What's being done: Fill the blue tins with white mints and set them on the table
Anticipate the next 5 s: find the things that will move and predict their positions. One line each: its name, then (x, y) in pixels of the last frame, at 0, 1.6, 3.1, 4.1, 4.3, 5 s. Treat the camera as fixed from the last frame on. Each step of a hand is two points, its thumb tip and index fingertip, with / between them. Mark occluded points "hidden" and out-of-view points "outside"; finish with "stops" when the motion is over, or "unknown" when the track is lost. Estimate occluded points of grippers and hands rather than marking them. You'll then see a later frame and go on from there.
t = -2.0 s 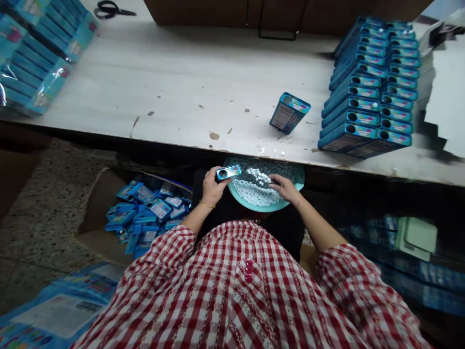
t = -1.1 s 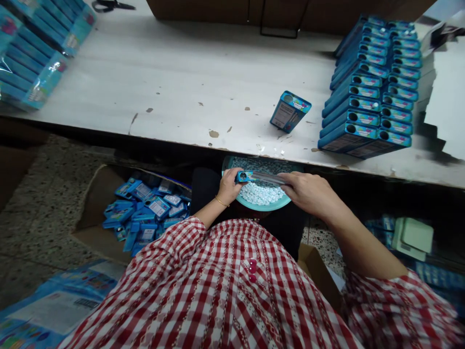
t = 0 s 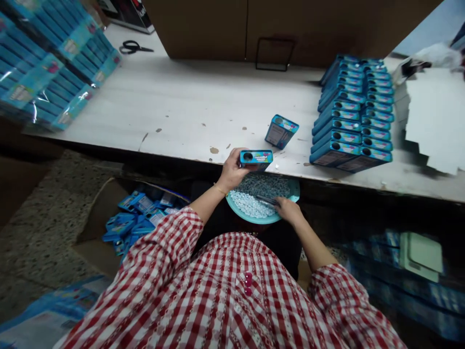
metal scoop: (267, 201) (273, 202) (264, 189) (258, 193) stops
blue mint tin: (256, 160) (275, 138) stops
blue mint tin: hidden hidden (235, 187) (233, 184) (228, 184) (248, 190)
left hand: (255, 167)/(249, 153) (183, 234)/(179, 226) (232, 195)/(231, 184) (230, 192)/(229, 182) (226, 190)/(223, 181) (241, 197)/(246, 185)
right hand: (277, 206)/(274, 200) (276, 207)/(278, 203) (272, 198)/(269, 191) (264, 200)/(263, 195) (253, 196)/(253, 191) (266, 197)/(264, 193)

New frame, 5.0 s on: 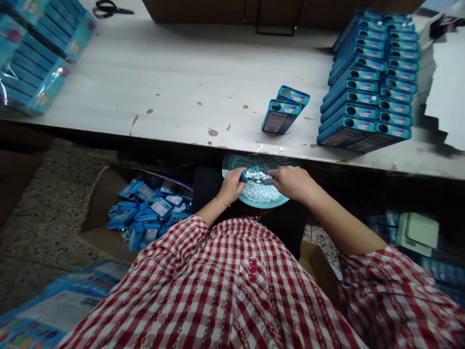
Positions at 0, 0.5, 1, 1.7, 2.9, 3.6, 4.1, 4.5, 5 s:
metal scoop: (262, 176) (271, 179) (256, 177) (261, 174) (262, 175) (277, 178) (266, 183) (264, 180) (263, 180)
blue mint tin: (251, 174) (234, 170) (230, 167) (249, 173) (243, 172) (240, 174) (233, 173) (247, 177) (242, 176)
left hand: (243, 182)/(248, 170) (231, 177)/(229, 166) (228, 175)/(224, 165) (243, 180)/(246, 169) (238, 179)/(240, 168) (236, 181)/(236, 170) (228, 180)/(228, 169) (239, 183)/(242, 171) (237, 183)/(239, 171)
right hand: (270, 181)/(267, 178) (279, 185)/(277, 180) (266, 184)/(263, 177) (270, 178)/(270, 176) (274, 181)/(269, 175) (286, 183)/(282, 177) (274, 188)/(270, 184) (276, 186)/(270, 179) (278, 188)/(272, 181)

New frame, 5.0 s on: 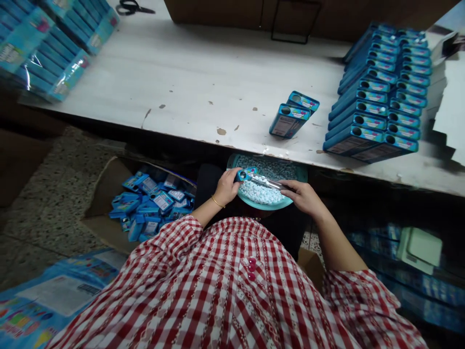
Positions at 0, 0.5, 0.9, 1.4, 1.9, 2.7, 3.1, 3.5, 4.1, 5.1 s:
metal scoop: (267, 181) (274, 188) (274, 191) (275, 190) (271, 187) (262, 178) (261, 173) (270, 175) (281, 180) (264, 174)
blue mint tin: (247, 175) (281, 138) (283, 128) stops
blue mint tin: hidden hidden hidden hidden hidden (220, 199) (231, 173) (257, 173) (243, 172) (253, 173)
left hand: (241, 182)/(243, 171) (270, 141)/(274, 126) (221, 137)/(215, 127) (193, 196)/(188, 195) unknown
right hand: (281, 191)/(275, 183) (280, 195)/(276, 189) (280, 197)/(278, 191) (279, 196)/(281, 191) (277, 195)/(278, 189) (260, 183)/(260, 177) (267, 182)/(265, 176) (282, 184)/(277, 177) (289, 187)/(285, 180) (277, 182)/(273, 176)

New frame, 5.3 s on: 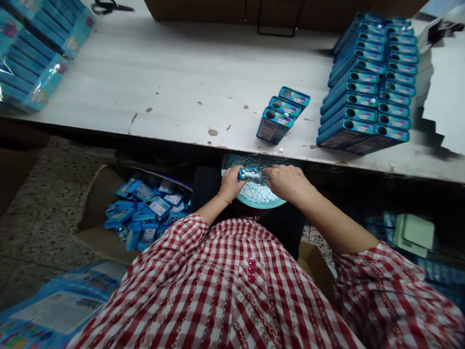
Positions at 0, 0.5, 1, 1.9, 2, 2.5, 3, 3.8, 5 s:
metal scoop: (257, 174) (260, 180) (256, 175) (276, 178) (271, 183) (253, 177) (257, 177) (288, 86) (330, 22)
blue mint tin: (294, 99) (294, 99) (294, 99) (294, 99) (294, 99) (294, 99) (294, 99) (288, 96) (343, 2)
blue mint tin: (284, 108) (284, 108) (284, 108) (284, 108) (284, 108) (284, 108) (284, 108) (281, 105) (340, 12)
blue mint tin: (275, 126) (275, 126) (275, 126) (275, 126) (275, 126) (275, 126) (275, 126) (275, 126) (333, 34)
blue mint tin: (248, 174) (230, 171) (228, 171) (240, 176) (235, 175) (229, 172) (247, 176) (266, 134) (329, 56)
left hand: (247, 179)/(245, 170) (232, 177)/(226, 168) (232, 176)/(225, 168) (241, 181)/(237, 171) (237, 180)/(233, 171) (232, 177)/(225, 169) (246, 180)/(245, 171) (266, 145)/(260, 127) (320, 69)/(314, 41)
right hand: (266, 179)/(266, 177) (264, 185)/(263, 180) (266, 184)/(264, 177) (282, 185)/(280, 179) (277, 188)/(275, 183) (261, 184)/(258, 178) (268, 183)/(266, 181) (291, 112)/(293, 97) (343, 21)/(342, 9)

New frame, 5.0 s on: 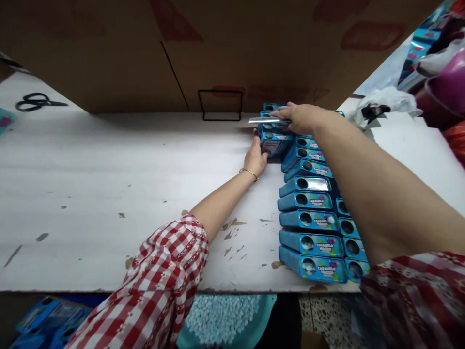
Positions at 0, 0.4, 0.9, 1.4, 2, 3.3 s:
metal scoop: (267, 120) (337, 266) (206, 343) (203, 339) (219, 305) (222, 279)
blue mint tin: hidden hidden hidden outside outside (122, 335)
left hand: (271, 154)/(258, 131) (132, 233)/(115, 206) (118, 331)/(115, 329) (117, 340)/(118, 329) outside outside/(124, 322)
right hand: (279, 120)/(276, 110) (298, 282)/(287, 257) outside/(202, 344) outside (222, 339)/(230, 310) (218, 290)/(219, 276)

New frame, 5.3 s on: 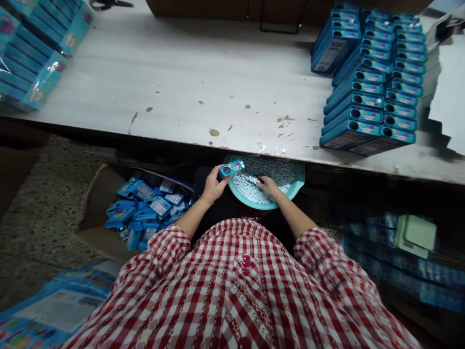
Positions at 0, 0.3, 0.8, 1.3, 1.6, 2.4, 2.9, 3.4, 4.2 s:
metal scoop: (254, 180) (268, 175) (262, 176) (255, 179) (254, 178) (262, 176) (256, 180) (262, 177) (274, 172)
blue mint tin: (232, 169) (239, 170) (251, 174) (236, 170) (231, 167) (248, 175) (235, 171) (235, 169) (243, 172)
left hand: (231, 176)/(226, 167) (237, 177)/(236, 167) (245, 181)/(248, 170) (233, 177)/(231, 167) (230, 175)/(225, 166) (244, 181)/(247, 171) (232, 178)/(230, 169) (233, 176)/(230, 166) (241, 180)/(238, 170)
right hand: (257, 184)/(254, 178) (279, 185)/(274, 177) (276, 180)/(274, 177) (255, 183)/(254, 178) (263, 185)/(260, 179) (273, 182)/(272, 179) (260, 185)/(258, 180) (273, 186)/(267, 179) (284, 180)/(284, 172)

